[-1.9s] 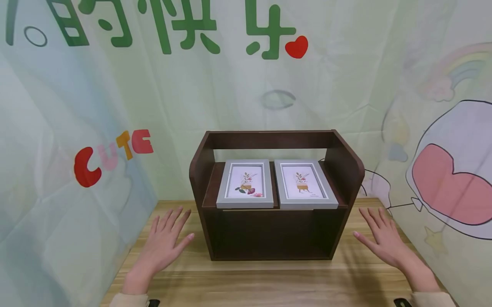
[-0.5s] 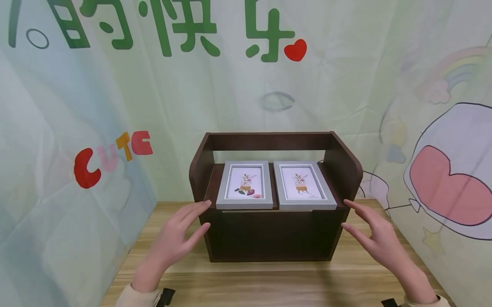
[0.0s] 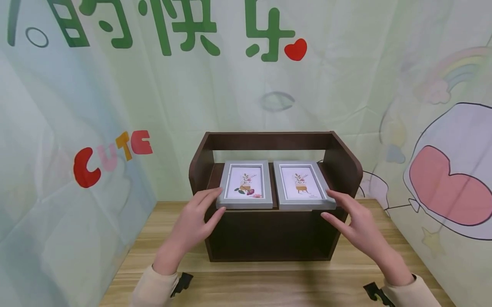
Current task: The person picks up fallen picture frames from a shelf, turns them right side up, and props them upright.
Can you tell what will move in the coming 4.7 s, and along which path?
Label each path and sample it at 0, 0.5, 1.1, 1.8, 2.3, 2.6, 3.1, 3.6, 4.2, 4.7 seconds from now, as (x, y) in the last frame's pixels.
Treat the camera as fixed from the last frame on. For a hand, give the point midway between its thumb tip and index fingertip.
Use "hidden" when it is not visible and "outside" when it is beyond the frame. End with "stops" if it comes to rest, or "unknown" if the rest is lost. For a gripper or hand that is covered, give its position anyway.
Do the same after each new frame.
gray picture frame with vase and rose print: (246, 184) (246, 184) (246, 184) (246, 184) (246, 183) (246, 183) (246, 183) (247, 180) (247, 174) (247, 169)
left hand: (216, 200) (223, 186) (224, 176) (220, 174) (219, 175) (219, 176) (217, 176) (217, 173) (214, 170) (215, 168)
right hand: (315, 203) (295, 192) (271, 177) (257, 174) (252, 176) (253, 175) (254, 178) (257, 172) (261, 170) (261, 166)

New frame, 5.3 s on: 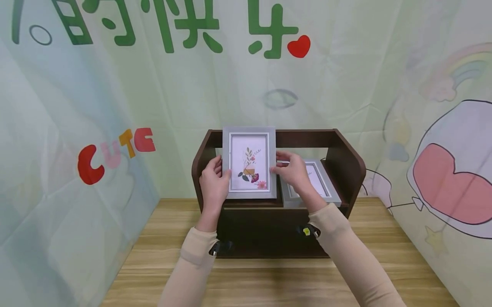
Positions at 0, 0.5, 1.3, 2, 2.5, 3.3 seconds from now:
left hand: (216, 162) (216, 160) (217, 159) (218, 163) (219, 168) (226, 173)
right hand: (263, 159) (263, 158) (263, 157) (264, 156) (264, 155) (270, 152)

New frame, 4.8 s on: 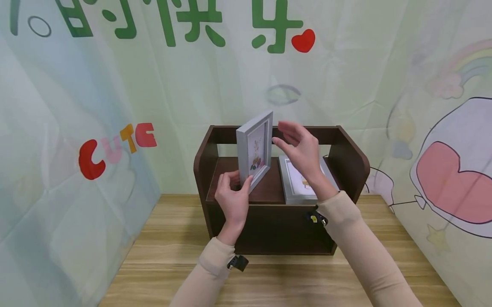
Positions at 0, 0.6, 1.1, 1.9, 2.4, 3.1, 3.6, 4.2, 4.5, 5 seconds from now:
gray picture frame with vase and rose print: (256, 152) (257, 152) (256, 154) (259, 157) (262, 159) (263, 159) (263, 158) (263, 158) (262, 158) (259, 158)
left hand: (238, 175) (242, 175) (243, 176) (250, 180) (254, 182) (255, 182) (245, 179) (248, 180) (246, 180) (235, 179)
right hand: (268, 133) (258, 125) (247, 131) (250, 135) (251, 135) (252, 134) (252, 134) (252, 135) (251, 134) (245, 135)

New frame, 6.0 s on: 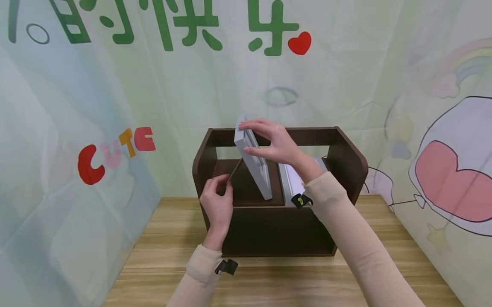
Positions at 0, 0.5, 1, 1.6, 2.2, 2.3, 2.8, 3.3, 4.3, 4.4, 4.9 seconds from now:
gray picture frame with vase and rose print: (254, 160) (252, 161) (252, 161) (251, 160) (251, 159) (251, 159) (250, 158) (248, 157) stops
left hand: (222, 178) (220, 180) (220, 179) (225, 174) (239, 175) (241, 175) (246, 175) (238, 173) (219, 168) (218, 167) (217, 163)
right hand: (234, 140) (229, 141) (229, 141) (239, 133) (245, 140) (245, 141) (246, 146) (248, 147) (258, 151) stops

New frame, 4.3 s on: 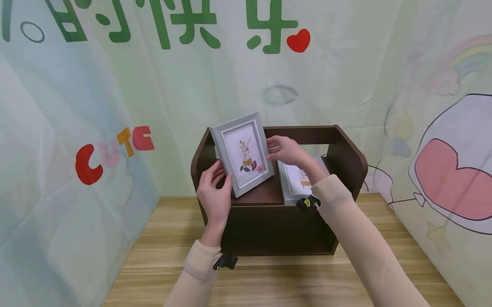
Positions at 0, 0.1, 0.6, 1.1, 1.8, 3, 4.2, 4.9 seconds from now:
left hand: (217, 167) (217, 167) (216, 162) (215, 158) (213, 157) (211, 157) (275, 178) (278, 182)
right hand: (257, 150) (257, 150) (259, 151) (260, 153) (259, 157) (256, 161) (312, 169) (313, 174)

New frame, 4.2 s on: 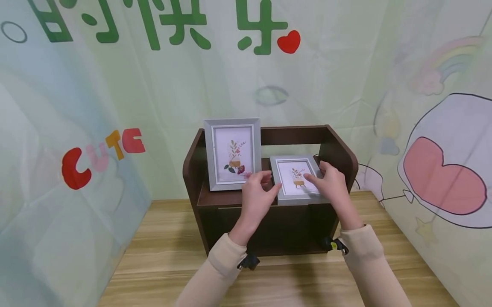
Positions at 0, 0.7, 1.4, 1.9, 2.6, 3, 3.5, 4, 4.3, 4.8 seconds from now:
gray picture frame with orange planter print: (298, 179) (298, 179) (298, 175) (296, 169) (297, 164) (298, 159) (297, 157) stops
left hand: (267, 179) (270, 182) (268, 179) (266, 176) (265, 173) (264, 167) (262, 165) stops
right hand: (304, 168) (305, 174) (308, 170) (310, 165) (311, 162) (311, 158) stops

